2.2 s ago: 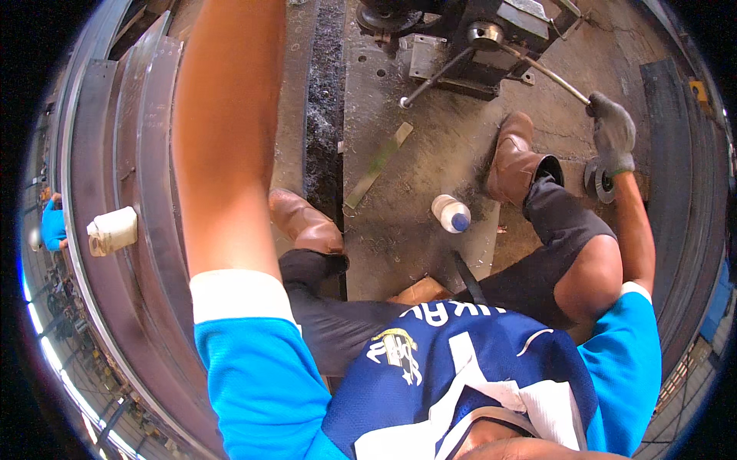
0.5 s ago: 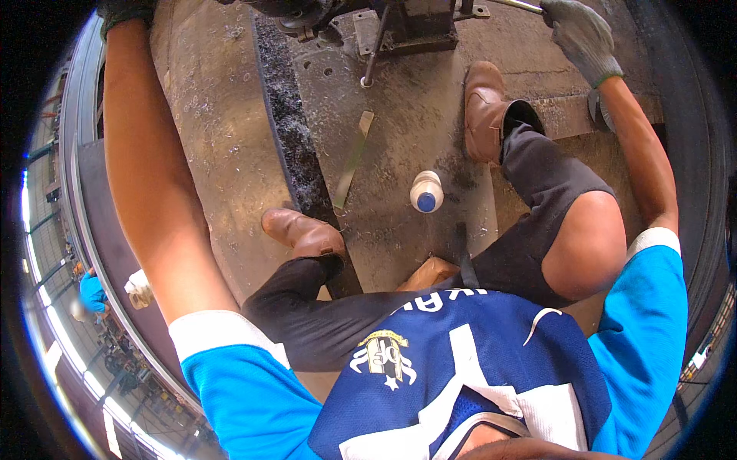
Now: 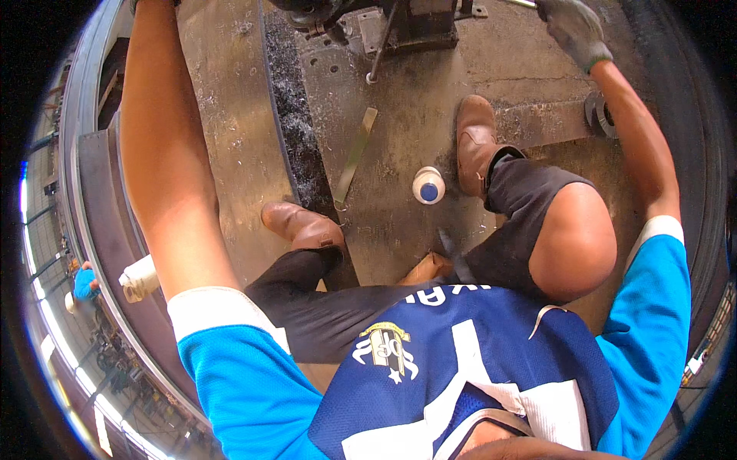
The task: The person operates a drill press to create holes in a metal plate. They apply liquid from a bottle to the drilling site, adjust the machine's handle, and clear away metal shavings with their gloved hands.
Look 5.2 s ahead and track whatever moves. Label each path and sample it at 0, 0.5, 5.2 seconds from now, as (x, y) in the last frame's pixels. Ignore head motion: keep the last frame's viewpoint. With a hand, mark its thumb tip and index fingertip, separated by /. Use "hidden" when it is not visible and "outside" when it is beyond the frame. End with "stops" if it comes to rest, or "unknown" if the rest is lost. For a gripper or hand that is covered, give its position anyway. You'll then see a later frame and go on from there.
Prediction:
three-spoke drill press feed handle: (518, 3) (398, 37) outside
right hand: (549, 19)/(549, 17) outside (531, 17)/(523, 10)

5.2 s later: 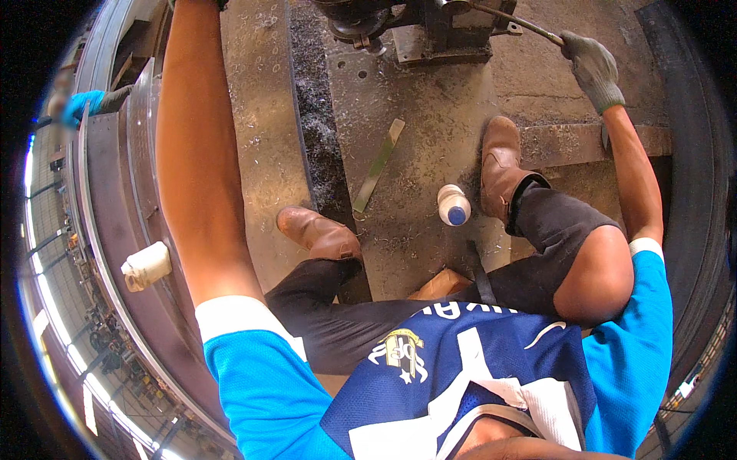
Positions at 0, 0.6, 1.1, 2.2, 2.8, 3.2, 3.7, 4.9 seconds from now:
flat greenish metal strip: (379, 166) (379, 166) (379, 166) (379, 166) (379, 166) (379, 166) (384, 151) (384, 91)
right hand: (570, 49)/(563, 40) (567, 51)/(563, 41) (570, 53)/(566, 45) outside outside (216, 9)/(204, 23) (265, 39)/(253, 40) (614, 65)/(615, 63)

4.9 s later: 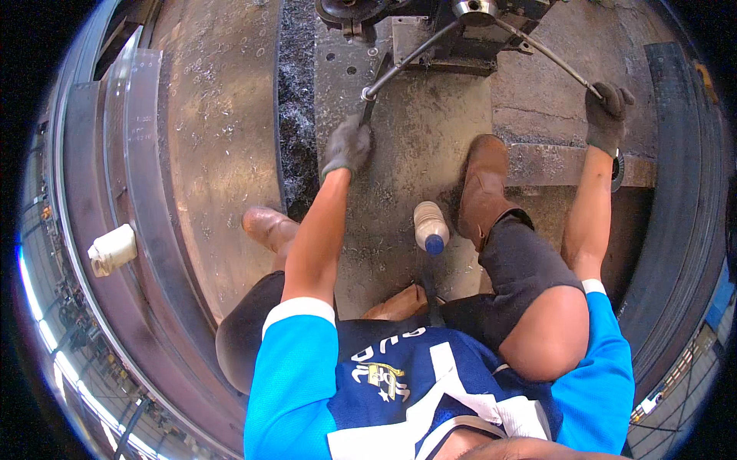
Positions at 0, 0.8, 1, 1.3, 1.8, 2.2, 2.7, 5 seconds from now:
flat greenish metal strip: (375, 89) (355, 80) (328, 88) (359, 116) (368, 152) stops
left hand: (360, 131)/(357, 124) (357, 112)/(353, 114) (348, 115)/(346, 120) (364, 151)/(361, 154) (360, 162)/(348, 145) (640, 57)/(647, 10) (639, 43)/(636, 19) unknown
right hand: (624, 102)/(625, 101) (631, 105)/(633, 108) (631, 112)/(633, 108) (631, 107)/(632, 107) (667, 88)/(665, 105) unknown

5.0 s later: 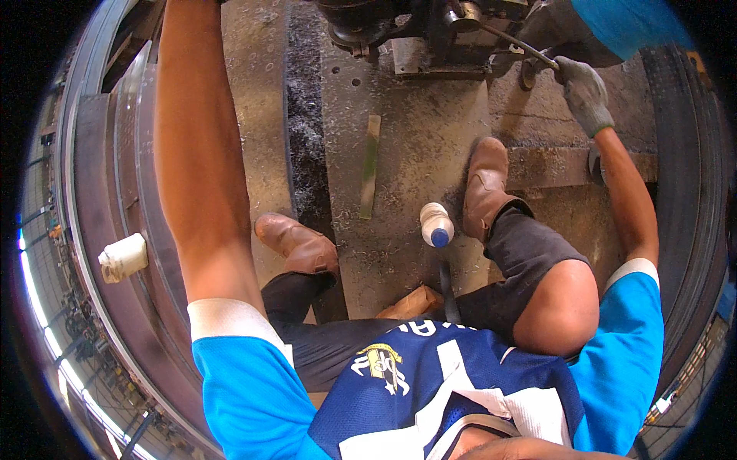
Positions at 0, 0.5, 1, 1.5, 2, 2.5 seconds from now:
three-spoke drill press feed handle: (463, 16) (462, 17) (462, 16) (468, 14) outside outside
right hand: (558, 72)/(562, 68) (563, 83)/(557, 60) (564, 77)/(556, 61) (554, 78)/(548, 68) outside (536, 49)/(533, 47)

